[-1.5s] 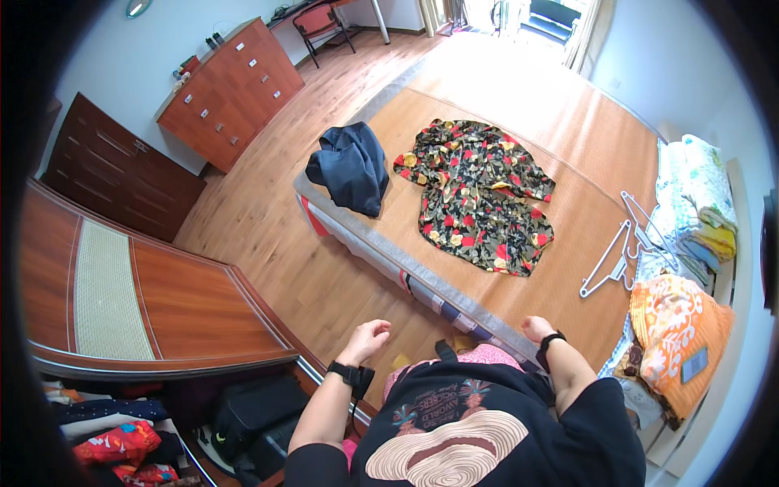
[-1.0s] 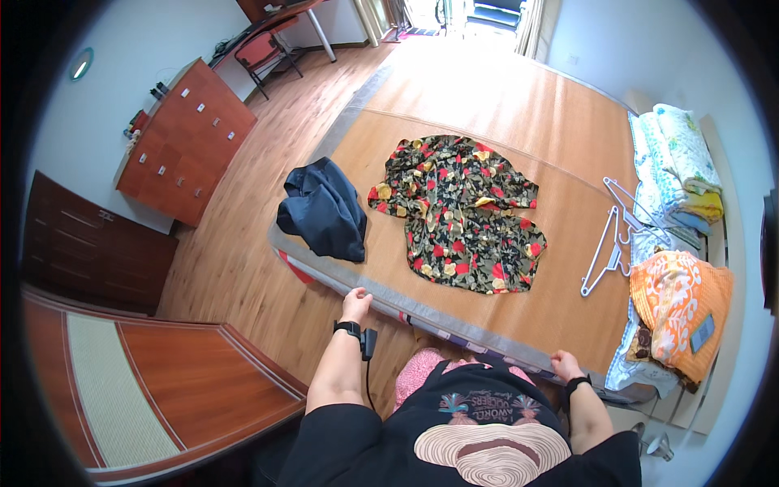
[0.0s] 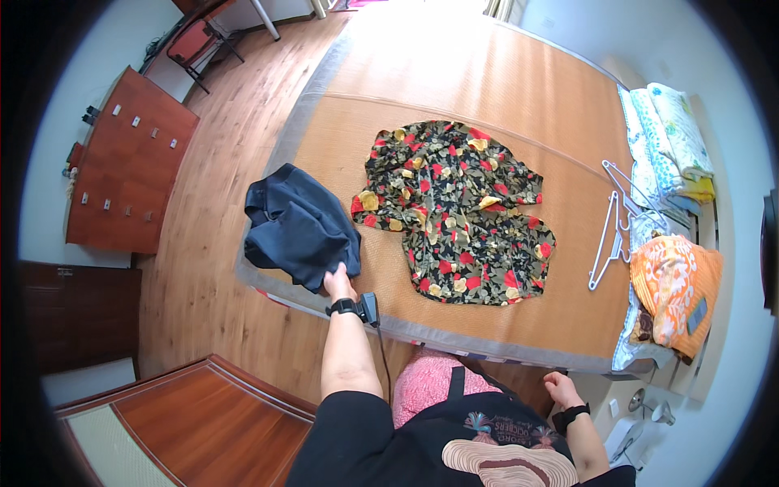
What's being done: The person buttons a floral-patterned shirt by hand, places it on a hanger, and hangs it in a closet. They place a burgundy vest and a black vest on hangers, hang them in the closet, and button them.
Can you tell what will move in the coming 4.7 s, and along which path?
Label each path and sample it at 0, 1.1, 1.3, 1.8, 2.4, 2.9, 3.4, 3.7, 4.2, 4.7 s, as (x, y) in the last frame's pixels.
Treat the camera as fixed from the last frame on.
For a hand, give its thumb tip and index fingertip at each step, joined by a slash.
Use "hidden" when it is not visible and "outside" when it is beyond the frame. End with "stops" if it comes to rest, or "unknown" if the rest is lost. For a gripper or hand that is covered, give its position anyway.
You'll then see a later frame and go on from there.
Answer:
black vest: (301, 228) (591, 315) (597, 372) (607, 338) (609, 322) (546, 313) (536, 288) (601, 206) (499, 274) (492, 278)
left hand: (337, 259)/(338, 264) (698, 309)/(690, 307) (690, 337)/(680, 325) (641, 333)/(674, 324) (665, 320)/(670, 316) (618, 323)/(620, 315) (399, 219)/(419, 213) (369, 98)/(416, 62) (400, 322)/(401, 321) (406, 320)/(410, 319)
right hand: (545, 382)/(545, 378) (607, 298)/(638, 260) (643, 332)/(701, 306) (663, 333)/(663, 318) (658, 319)/(669, 315) (641, 303)/(638, 300) (659, 258)/(658, 258) (747, 242)/(749, 234) (554, 356)/(554, 356) (546, 347)/(545, 346)

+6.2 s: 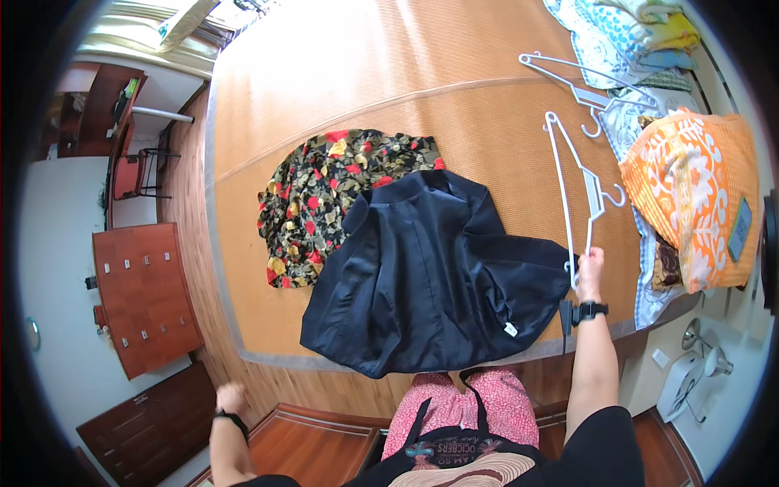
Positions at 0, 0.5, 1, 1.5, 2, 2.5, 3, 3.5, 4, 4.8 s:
black vest: (426, 278) (434, 281) (432, 278) (428, 279) (429, 279) (448, 283) (453, 284) (457, 284) (435, 268) (428, 252)
white plastic hanger: (582, 197) (479, 250) (449, 264) (436, 259) (388, 216) (402, 195) (407, 193) (409, 210) (391, 196) (383, 158)
left hand: (240, 394)/(240, 394) (360, 248)/(345, 223) (364, 264)/(349, 241) (345, 267)/(340, 261) (372, 320)/(368, 314) (415, 348)/(412, 327) (417, 279)/(417, 272) (416, 241)/(417, 235) (403, 224)/(403, 221) (393, 189)/(394, 184)
right hand: (583, 255)/(585, 250) (548, 299)/(551, 297) (535, 303)/(539, 298) (527, 283)/(531, 276) (466, 218)/(468, 210) (451, 177)/(454, 172) (478, 238)/(494, 220) (542, 200)/(547, 205) (474, 292)/(471, 283) (462, 320)/(471, 317)

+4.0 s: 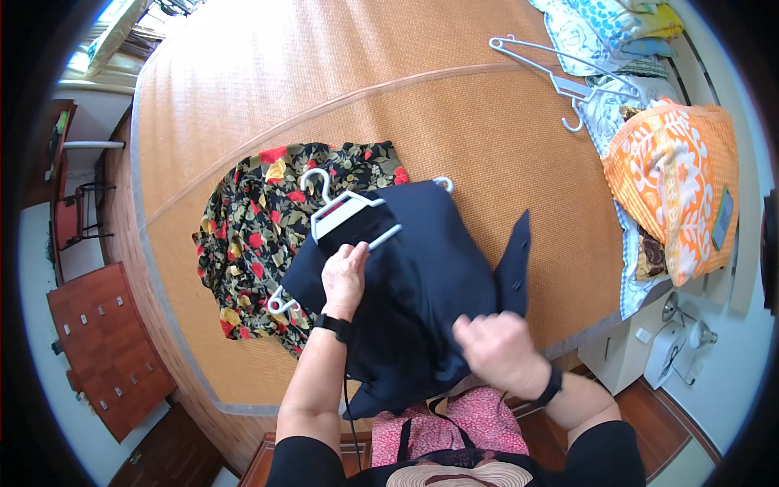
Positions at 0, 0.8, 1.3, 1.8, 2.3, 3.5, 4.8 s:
black vest: (408, 292) (396, 273) (396, 276) (402, 275) (407, 275) (404, 275) (401, 273)
white plastic hanger: (348, 222) (333, 174) (340, 183) stops
left hand: (367, 253)/(366, 250) (349, 211)/(349, 205) (385, 299)/(368, 283) (425, 325)/(416, 306) (406, 314)/(410, 305) (391, 305)/(388, 297) (390, 292)/(388, 289)
right hand: (471, 337)/(467, 328) (454, 356)/(463, 351) (491, 314)/(503, 302) (440, 304)/(440, 288) (406, 297)/(410, 293) (401, 298)/(403, 298) (398, 287)/(402, 287)

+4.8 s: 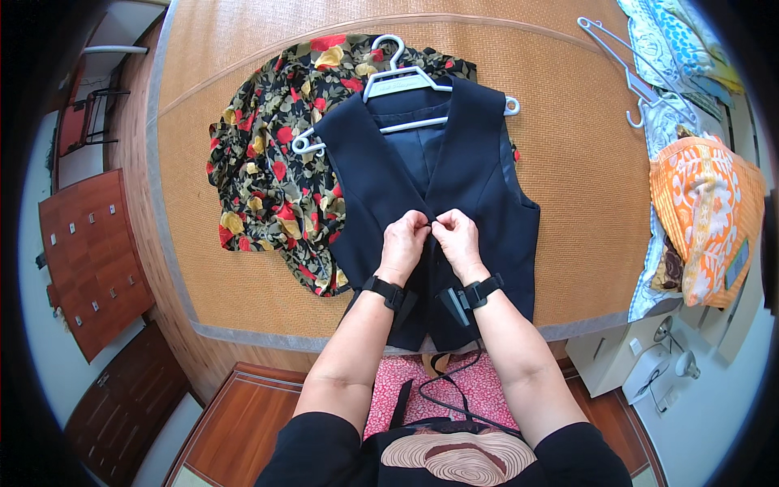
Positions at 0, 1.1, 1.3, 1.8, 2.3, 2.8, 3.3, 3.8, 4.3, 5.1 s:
left hand: (424, 226)/(423, 222) (430, 270)/(421, 261) (414, 261)/(412, 260) (432, 263)/(427, 261) (426, 262)/(426, 259) (429, 262)/(427, 259) (426, 261)/(428, 265) (437, 308)/(424, 290) (424, 302)/(423, 293) (428, 305)/(423, 295)
right hand: (434, 223)/(437, 223) (434, 262)/(435, 258) (433, 262)/(437, 260) (436, 264)/(437, 262) (440, 264)/(438, 260) (437, 259)/(442, 261) (440, 258)/(447, 253) (442, 291)/(439, 285) (436, 292)/(438, 291) (436, 296)/(436, 294)

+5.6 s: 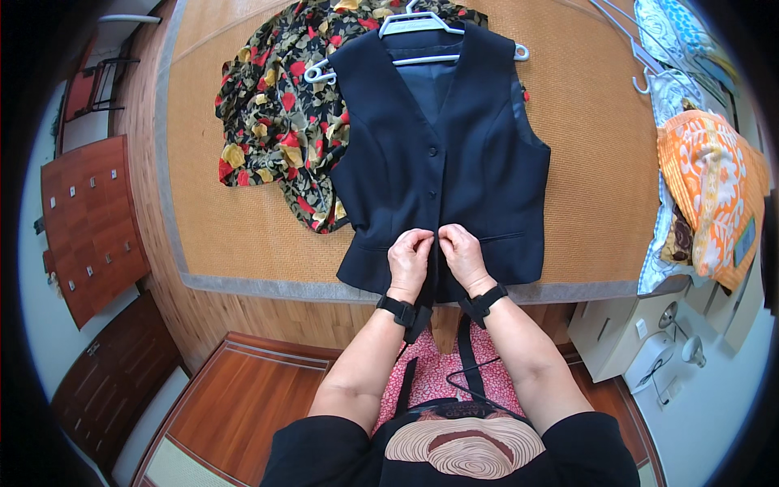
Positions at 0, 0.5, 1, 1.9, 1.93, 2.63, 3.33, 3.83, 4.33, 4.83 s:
left hand: (429, 238)/(428, 235) (433, 237)/(430, 233) (430, 233)/(429, 232) (418, 265)/(412, 263) (419, 266)/(412, 265) (426, 274)/(425, 265) (432, 270)/(429, 266) (430, 265)/(429, 267) (402, 233)/(397, 235) (397, 220)/(385, 221)
right hand: (442, 237)/(442, 233) (441, 236)/(443, 233) (436, 238)/(444, 227) (438, 263)/(438, 257) (438, 263)/(438, 258) (435, 273)/(438, 271) (437, 267)/(447, 263) (440, 267)/(446, 260) (469, 238)/(471, 227) (516, 96)/(517, 80)

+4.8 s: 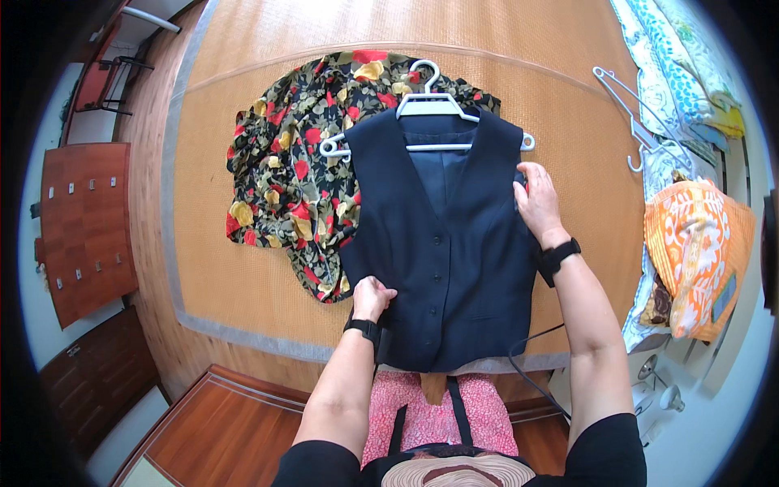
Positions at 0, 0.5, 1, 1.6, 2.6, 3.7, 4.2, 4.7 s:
black vest: (438, 241) (437, 235) (438, 235) (384, 310) outside outside outside hidden
white plastic hanger: (431, 119) (429, 123) (427, 116) (377, 265) outside outside outside outside
left hand: (394, 292)/(383, 293) (391, 299)/(382, 300) (395, 295)/(386, 296) (302, 310)/(284, 295) outside outside unknown
right hand: (515, 185)/(518, 169) (499, 146)/(501, 125) (517, 144)/(526, 138) (638, 269)/(656, 268) unknown

